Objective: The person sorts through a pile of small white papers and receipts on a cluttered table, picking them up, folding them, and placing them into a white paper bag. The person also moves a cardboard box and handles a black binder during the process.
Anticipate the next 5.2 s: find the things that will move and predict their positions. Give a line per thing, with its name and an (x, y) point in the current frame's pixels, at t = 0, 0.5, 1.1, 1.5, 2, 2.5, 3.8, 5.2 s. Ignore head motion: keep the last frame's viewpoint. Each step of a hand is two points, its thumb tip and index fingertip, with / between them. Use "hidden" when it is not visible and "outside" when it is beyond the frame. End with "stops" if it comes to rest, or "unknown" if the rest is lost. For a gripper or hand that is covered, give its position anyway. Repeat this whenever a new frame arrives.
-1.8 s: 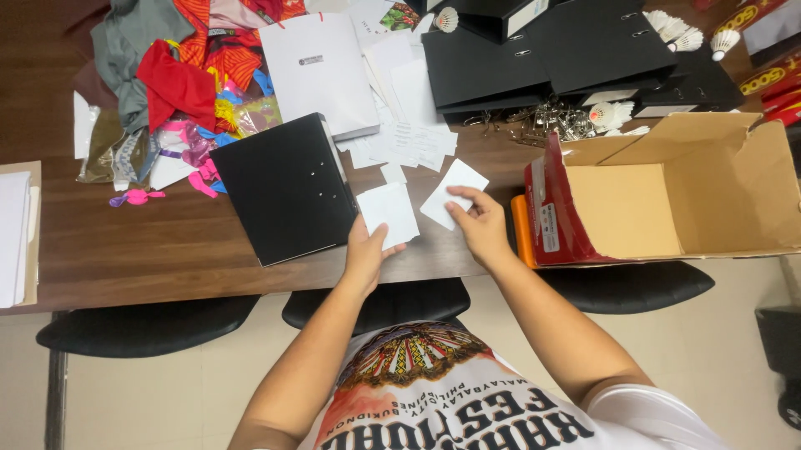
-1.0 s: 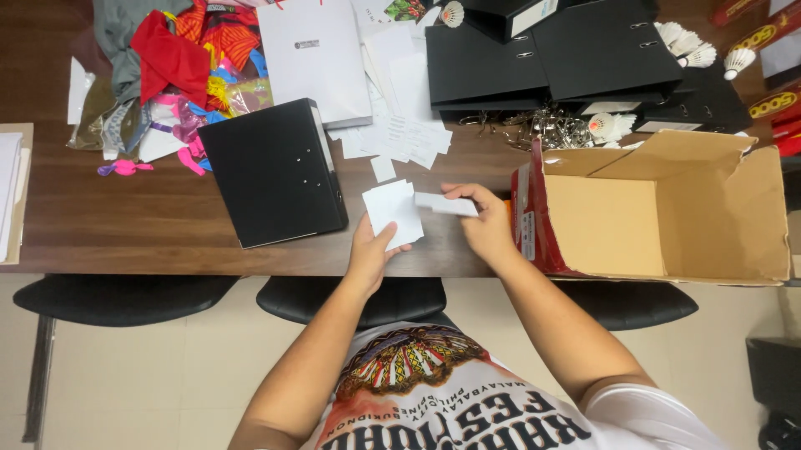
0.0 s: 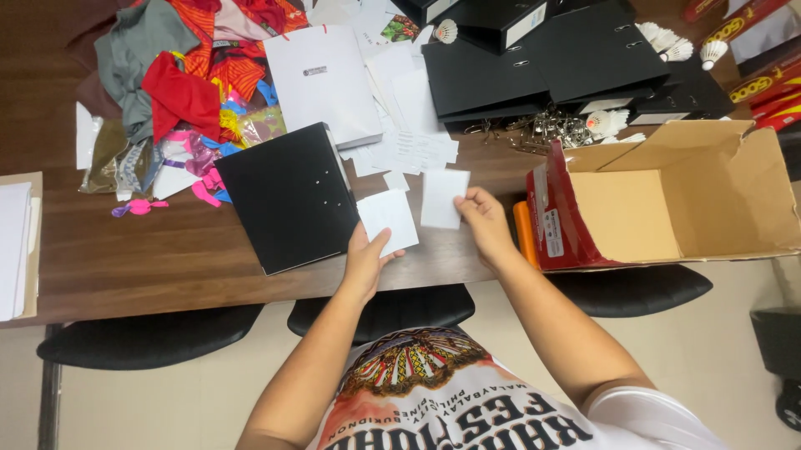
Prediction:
stack of small white papers: (388, 221) (406, 223) (403, 228) (394, 220) (393, 212) (395, 221) (373, 215) (407, 220)
white paper slip: (443, 199) (411, 221) hidden hidden hidden hidden hidden hidden
folded white paper slip: hidden hidden hidden hidden hidden (435, 156) (435, 173) (409, 220)
left hand: (387, 229)/(385, 212) (401, 230)/(402, 213) (398, 233)/(404, 222) (389, 227)/(396, 220) (388, 220)/(394, 215) (392, 226)/(398, 214) (370, 220)/(375, 209) (400, 229)/(408, 212)
right hand: (457, 198)/(455, 201) (425, 217)/(433, 198) (404, 225)/(404, 209) (406, 220)/(411, 197) (432, 207)/(415, 202) (409, 214)/(404, 212) (436, 176)/(429, 174) (410, 225)/(414, 206)

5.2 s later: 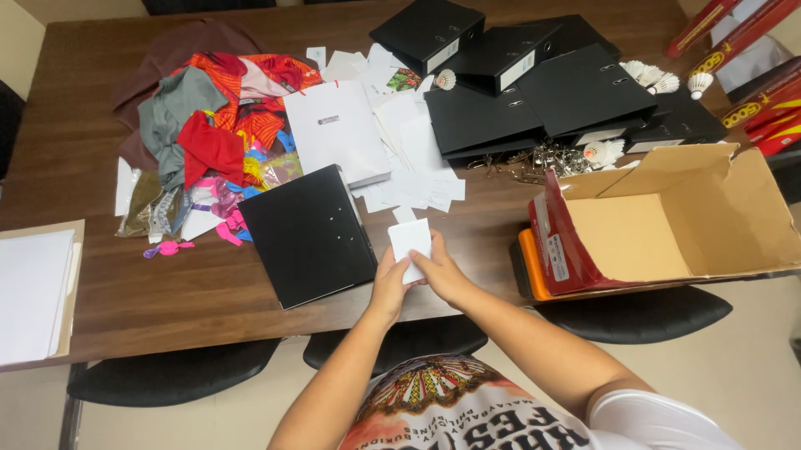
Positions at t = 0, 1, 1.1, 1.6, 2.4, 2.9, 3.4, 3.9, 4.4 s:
stack of small white papers: (411, 247) (377, 246) (377, 245) (373, 244) (380, 249) (388, 244) (394, 248) (405, 248) (416, 236)
white receipt: (437, 194) (437, 194) (424, 194) (415, 192) (430, 210) (406, 242) (394, 248) hidden hidden
left hand: (404, 257)/(411, 240) (371, 251)/(376, 238) (370, 250)/(375, 236) (366, 249)/(370, 232) (373, 257)/(379, 239) (381, 245)/(392, 232) (384, 251)/(392, 237) (386, 251)/(404, 246) (400, 270)/(384, 234)
right hand: (413, 252)/(418, 234) (430, 212)/(432, 203) (424, 207)/(427, 191) (422, 205)/(429, 202) (440, 224)/(448, 202) (419, 252)/(422, 237) (406, 259)/(410, 228) (404, 247)/(403, 232) (416, 231)/(408, 221)

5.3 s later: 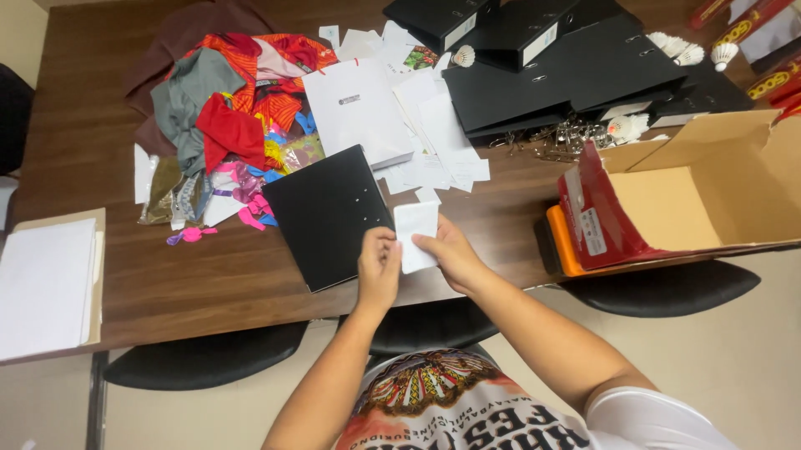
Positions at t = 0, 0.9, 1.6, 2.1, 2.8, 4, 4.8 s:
stack of small white papers: (417, 235) (362, 241) (359, 249) (363, 257) (385, 254) (451, 240) (493, 227)
white paper bag with red handles: (357, 115) (357, 115) (362, 122) (378, 91) (485, 238) (492, 225) (498, 223)
left hand: (400, 244)/(395, 236) (351, 242)/(353, 232) (346, 245)/(351, 235) (351, 254)/(354, 242) (376, 253)/(383, 235) (443, 246)/(444, 234) (465, 237)/(461, 220)
right hand: (416, 237)/(410, 218) (379, 200)/(372, 199) (397, 151)/(414, 145) (408, 153)/(430, 116) (491, 238)/(505, 213) (542, 279)/(544, 234) (504, 234)/(500, 227)

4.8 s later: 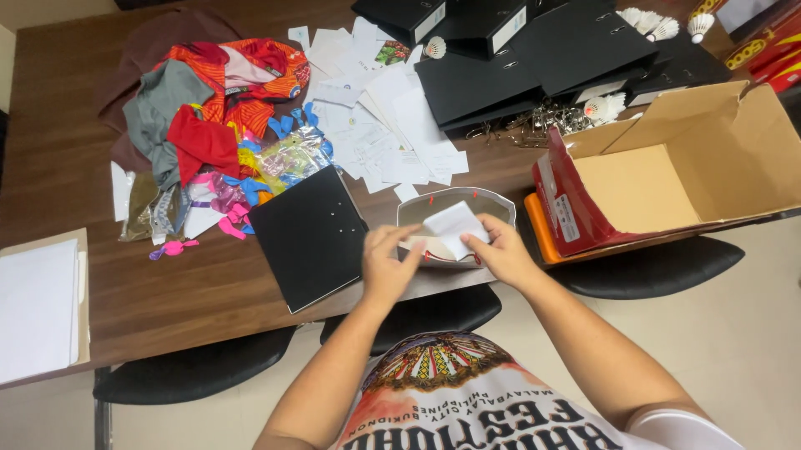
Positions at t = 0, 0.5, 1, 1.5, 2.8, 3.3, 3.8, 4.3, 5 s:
stack of small white papers: (456, 230) (455, 247) hidden hidden hidden (427, 247) stops
white paper bag with red handles: (456, 228) (472, 248) (476, 246) (478, 247) (482, 244) (469, 229) (474, 220) (467, 239) (458, 242)
left hand: (421, 245)/(415, 227) (416, 257)/(412, 226) (422, 264)/(424, 222) (425, 265)/(429, 224) (431, 251)/(433, 214) (425, 244)/(414, 217) (432, 242)/(421, 217) (417, 249)/(406, 228) (401, 228)/(407, 221)
right hand: (464, 238)/(462, 230) (471, 250)/(471, 240) (444, 246)/(444, 246) (438, 241)/(439, 238) (436, 258)/(438, 253) (436, 259)/(443, 239) (469, 229)/(467, 212) (511, 177)/(506, 171) (462, 172)/(479, 160)

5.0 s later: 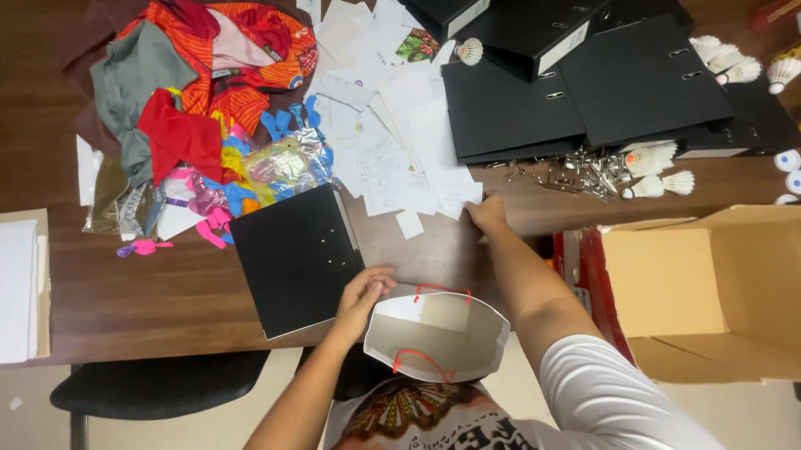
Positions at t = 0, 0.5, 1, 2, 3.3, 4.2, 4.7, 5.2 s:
small printed receipt: (463, 196) (459, 199) (429, 274) (364, 291) (370, 285) (389, 282) (381, 279) (384, 287)
small square folded white paper: (409, 224) (409, 224) (409, 224) (409, 224) (434, 221) (432, 298) (423, 286) (384, 300)
left hand: (382, 283)/(391, 273) (362, 260)/(372, 250) (425, 295)/(421, 260) (359, 296)/(364, 283) (366, 287)/(372, 278) (378, 294)/(391, 287) (367, 292)/(378, 283) (378, 299)/(393, 286)
right hand: (464, 204)/(485, 193) (472, 200)/(478, 198) (450, 266)/(447, 251) (471, 238)/(471, 234) (432, 228)/(427, 217) (443, 304)/(446, 272) (425, 297)/(433, 267) (401, 312)/(412, 290)

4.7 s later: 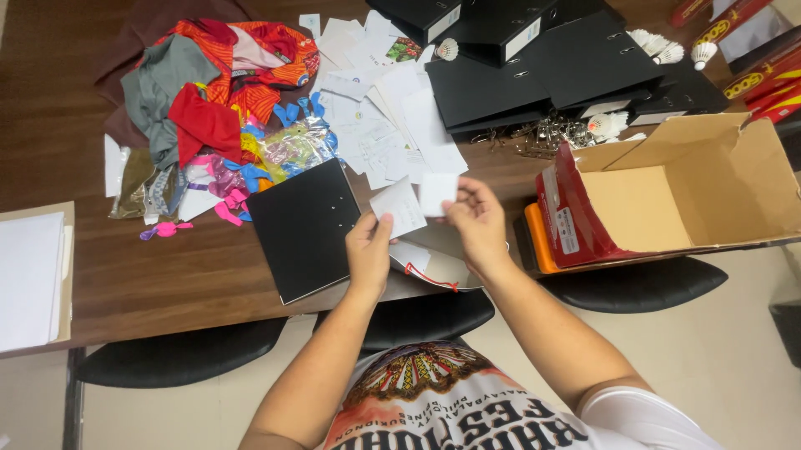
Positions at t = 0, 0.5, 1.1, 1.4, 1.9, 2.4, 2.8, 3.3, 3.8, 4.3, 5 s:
small printed receipt: (398, 207) (403, 211) (398, 206) (374, 194) (363, 189) (362, 191) (355, 194) (389, 189) (414, 202) stops
small square folded white paper: (438, 195) (409, 211) (404, 196) (378, 174) (366, 158) (364, 164) (354, 172) (393, 181) (417, 205) stops
larger white printed paper: hidden hidden hidden (417, 161) (406, 179) (413, 182) (408, 157) (443, 158) (423, 180) stops
left hand: (389, 216)/(396, 210) (399, 221)/(409, 213) (396, 217)/(403, 207) (372, 204)/(377, 194) (359, 198)/(365, 190) (358, 200)/(366, 193) (352, 206)/(359, 196) (383, 204)/(382, 193) (402, 217)/(395, 202) (403, 217)/(392, 205) (402, 216)/(402, 215)
right hand: (440, 211)/(443, 188) (420, 226)/(427, 208) (414, 217)/(417, 194) (427, 155)/(422, 147) (416, 194)/(419, 175) (422, 201)/(413, 161) (407, 160)/(408, 148) (453, 162)/(450, 141) (438, 189)/(431, 172) (424, 209)/(426, 178) (424, 207)/(425, 177)

